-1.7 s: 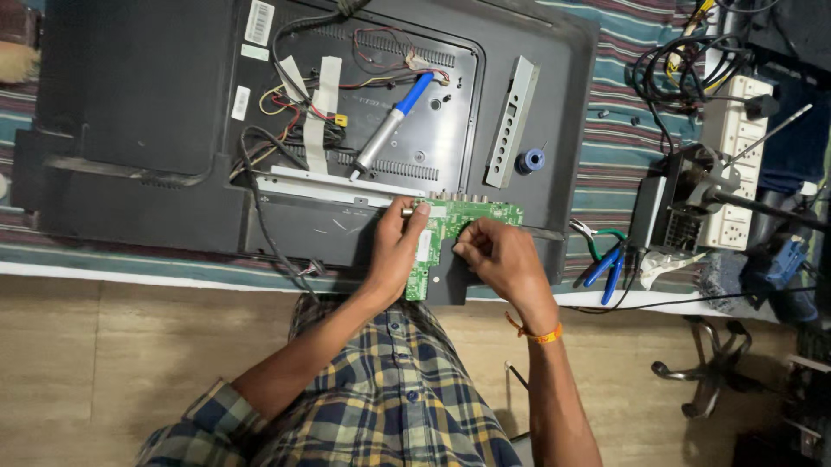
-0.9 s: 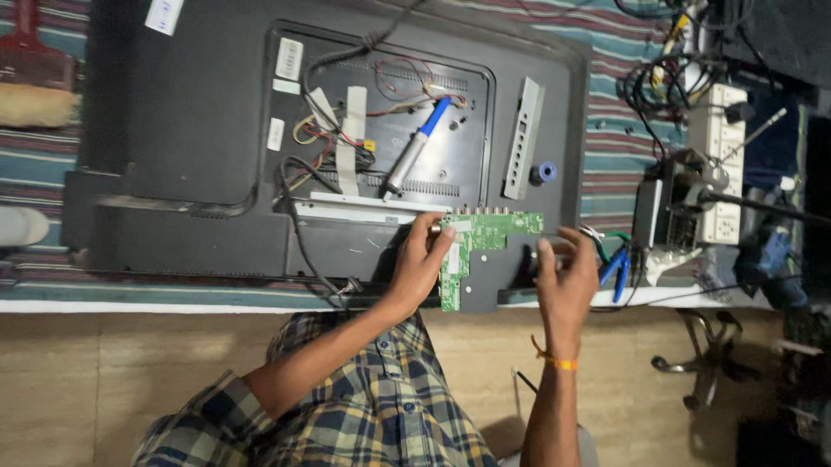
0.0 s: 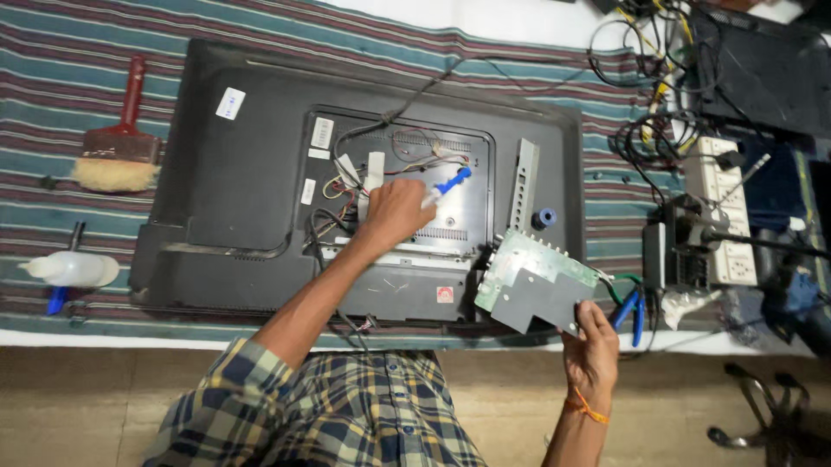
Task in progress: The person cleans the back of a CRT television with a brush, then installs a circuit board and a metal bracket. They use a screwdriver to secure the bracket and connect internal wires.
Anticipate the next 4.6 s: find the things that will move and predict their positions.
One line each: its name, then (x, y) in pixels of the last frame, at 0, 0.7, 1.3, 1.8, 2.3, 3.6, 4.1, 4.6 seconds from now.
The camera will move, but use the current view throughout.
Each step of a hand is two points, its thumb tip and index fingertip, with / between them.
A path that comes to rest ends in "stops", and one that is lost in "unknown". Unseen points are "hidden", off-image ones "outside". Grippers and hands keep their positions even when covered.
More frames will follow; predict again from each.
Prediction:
green circuit board: (535, 283) (545, 268) (458, 275) stops
blue and silver desoldering pump: (435, 193) (125, 170) (76, 245) (91, 356) (277, 358) (222, 303) (222, 303) hidden
small blue-handled tool: (65, 279) (65, 279) (98, 301) (122, 318) (309, 362) hidden hidden hidden
wooden drawer with grey front: hidden hidden hidden hidden (321, 288) (298, 335) (298, 335) (308, 327)
left hand: (436, 208)/(417, 204) (148, 193)/(142, 195) (84, 234)/(66, 247) (114, 327)/(115, 317) (283, 368)/(271, 370) (252, 332)/(251, 329) (261, 331)/(258, 336) (212, 328)/(193, 319)
right hand: (586, 304)/(579, 300) (590, 262)/(600, 262) (480, 280)/(479, 272) (318, 329)/(320, 301) (342, 343)/(322, 324) (399, 354)/(397, 348) (387, 344)/(385, 339) (396, 333)/(393, 326)

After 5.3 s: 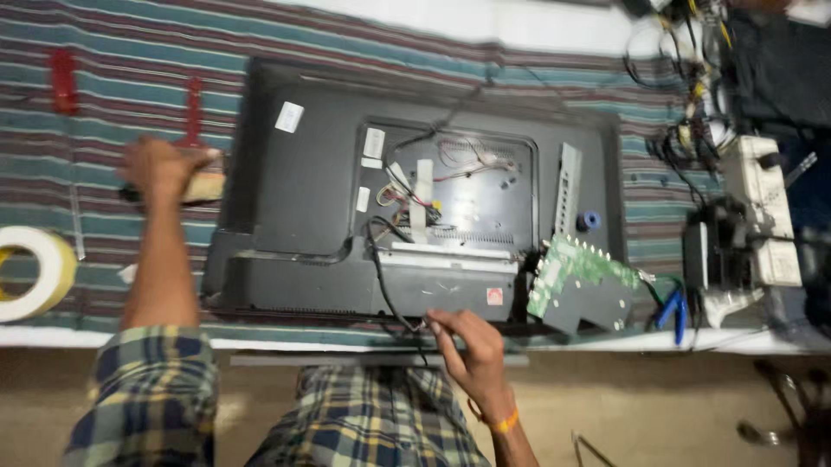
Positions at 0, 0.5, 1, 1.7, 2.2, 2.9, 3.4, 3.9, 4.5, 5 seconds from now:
red-handled paintbrush: (195, 153) (463, 255) (610, 229) (491, 142) (486, 229) (467, 177) (451, 135) (460, 135) (446, 112) (362, 117)
black cable with yellow connector: (432, 130) (432, 130) (432, 130) (417, 138) (416, 139) (397, 153) (400, 143) (400, 143) (305, 134) (299, 107)
red and black wire bundle with white connectors: (470, 166) (470, 166) (458, 165) (386, 182) (427, 191) (388, 176) (421, 212) (448, 186) stops
left hand: (223, 151)/(160, 147) (448, 230)/(462, 205) (445, 162)/(449, 158) (377, 184)/(372, 186) (389, 187)/(384, 188) (381, 171)/(383, 175) (426, 268)/(432, 257) (379, 185)/(372, 183) (232, 166)/(249, 170) (278, 98)/(262, 86)
right hand: (437, 324)/(432, 313) (444, 263)/(451, 218) (597, 220)/(605, 204) (469, 160)/(470, 148) (481, 230)/(466, 212) (455, 196)/(454, 189) (446, 151)/(451, 138) (465, 149)/(464, 130) (432, 127)/(445, 100) (357, 120)/(362, 96)

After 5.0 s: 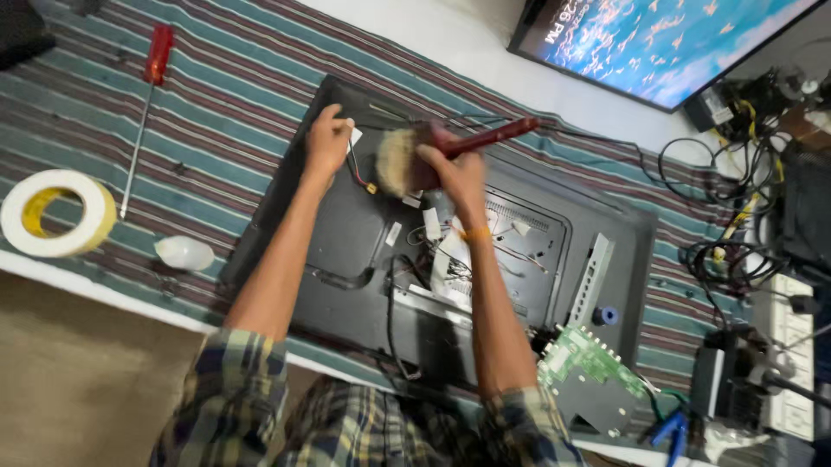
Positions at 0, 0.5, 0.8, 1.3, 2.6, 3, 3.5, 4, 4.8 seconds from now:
red-handled paintbrush: (434, 153) (397, 208) (456, 272) (498, 371) (337, 230) (416, 170) (424, 160) (635, 201) (307, 176)
black cable with yellow connector: (377, 127) (416, 139) (458, 64) stops
left hand: (355, 111)/(344, 97) (348, 164)/(352, 161) (338, 213)/(339, 213) (333, 222)/(336, 219) (271, 216)/(277, 211) (313, 227)/(311, 216) (381, 184)/(390, 155) (351, 194)/(350, 183) (248, 169)/(231, 158)
right hand: (422, 150)/(432, 129) (395, 217)/(400, 182) (462, 283)/(469, 269) (462, 359)/(479, 342) (360, 232)/(363, 198) (427, 168)/(437, 143) (427, 161)/(439, 138) (628, 192)/(623, 181) (625, 361)/(652, 356)

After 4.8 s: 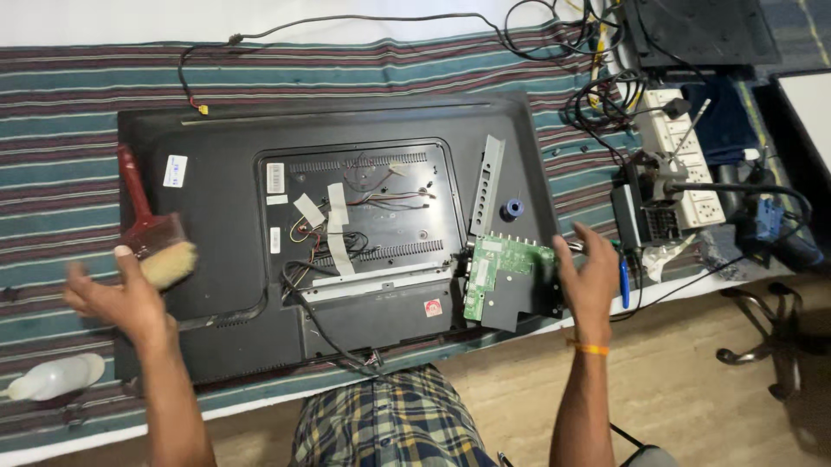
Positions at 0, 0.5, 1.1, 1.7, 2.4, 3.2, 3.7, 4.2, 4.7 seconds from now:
green circuit board: (513, 283) (502, 285) (389, 172) (399, 213) (416, 198) (386, 234) (383, 240) stops
red-handled paintbrush: (152, 233) (83, 263) stops
red and black wire bundle with white connectors: (379, 192) (377, 192) (281, 209) (349, 186) stops
perforated metal bracket: (486, 185) (486, 185) (465, 183) (455, 197) stops
left hand: (109, 251)/(84, 250) (399, 213)/(403, 179) (274, 182)/(306, 195) (353, 219)/(349, 215) (391, 246)/(386, 243) (353, 272)/(345, 261) (329, 264)/(332, 248) (335, 262)/(332, 248) (314, 257)/(312, 252)
right hand: (557, 238)/(577, 222) (546, 267)/(544, 261) (436, 180)/(436, 169) (457, 255)/(450, 242) (468, 198)/(465, 170) (404, 191)/(395, 183) (403, 196)/(393, 186) (400, 203)/(392, 193) (403, 204)/(396, 193)

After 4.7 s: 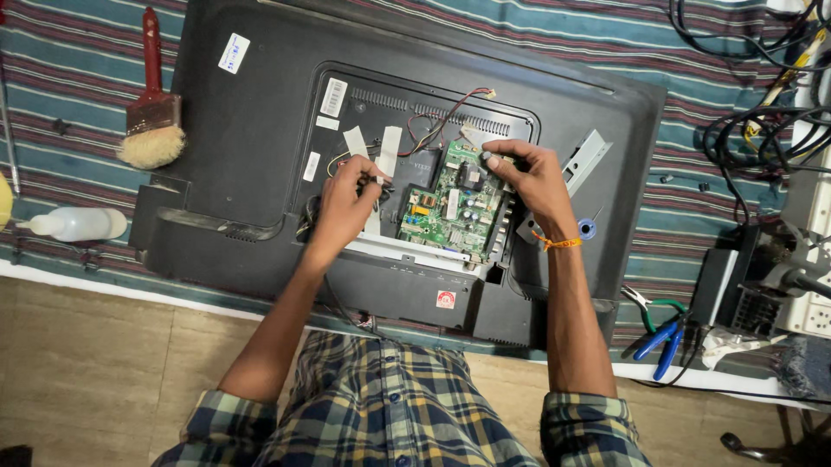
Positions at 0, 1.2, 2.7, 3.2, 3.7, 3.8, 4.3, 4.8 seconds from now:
green circuit board: (454, 201) (449, 208) (444, 219) (445, 223) (445, 222) stops
strip of old beige tape: hidden hidden (586, 320) (586, 320) (581, 321) (582, 322) (580, 316) (556, 302)
left hand: (377, 183)/(377, 177) (433, 160)/(433, 150) (424, 174)/(426, 165) (426, 176)/(428, 168) (426, 175)/(428, 166) (427, 174)/(430, 164) stops
right hand: (488, 162)/(485, 148) (474, 170)/(472, 156) (497, 279)/(499, 270) (488, 291)/(492, 292) (508, 276)/(511, 284) (505, 276)/(509, 285) (496, 302)/(504, 309) (644, 304)/(632, 313)

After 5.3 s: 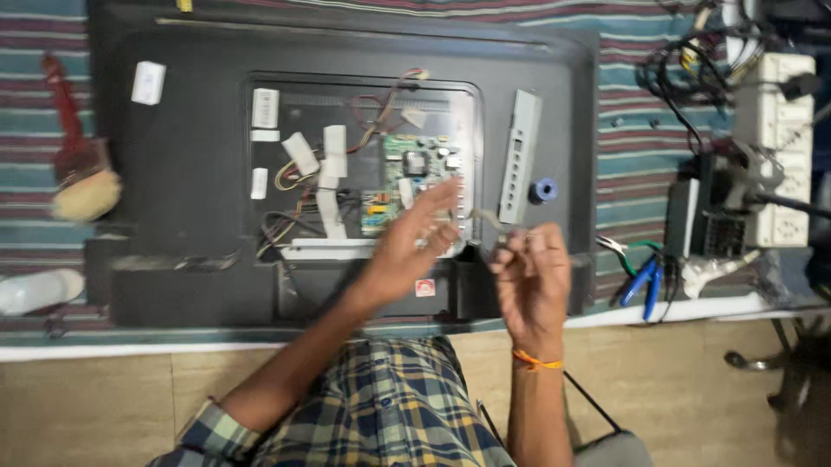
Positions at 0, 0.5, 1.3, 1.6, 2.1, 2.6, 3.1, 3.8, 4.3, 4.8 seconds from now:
green circuit board: (413, 179) (413, 179) (413, 179) (413, 179) (413, 179) (413, 179) (412, 182) (407, 190) (408, 190) (408, 198)
strip of old beige tape: (496, 223) (378, 285) (175, 391) (184, 359) hidden hidden hidden hidden hidden hidden
left hand: (452, 231)/(454, 187) (312, 241)/(331, 212) (230, 351)/(225, 325) (180, 330)/(197, 331) (204, 305)/(208, 304) (295, 347)/(305, 323) (388, 196)/(376, 174) (375, 223)/(370, 194) (376, 223)/(371, 195) (374, 236)/(371, 207)
right hand: (538, 239)/(532, 242) (288, 248)/(273, 202) (174, 357)/(127, 327) (231, 316)/(217, 307) (352, 237)/(341, 232) (518, 200)/(514, 189) (448, 191)/(461, 168) (447, 208)/(455, 191) (453, 210)/(457, 190) (453, 225)/(455, 215)

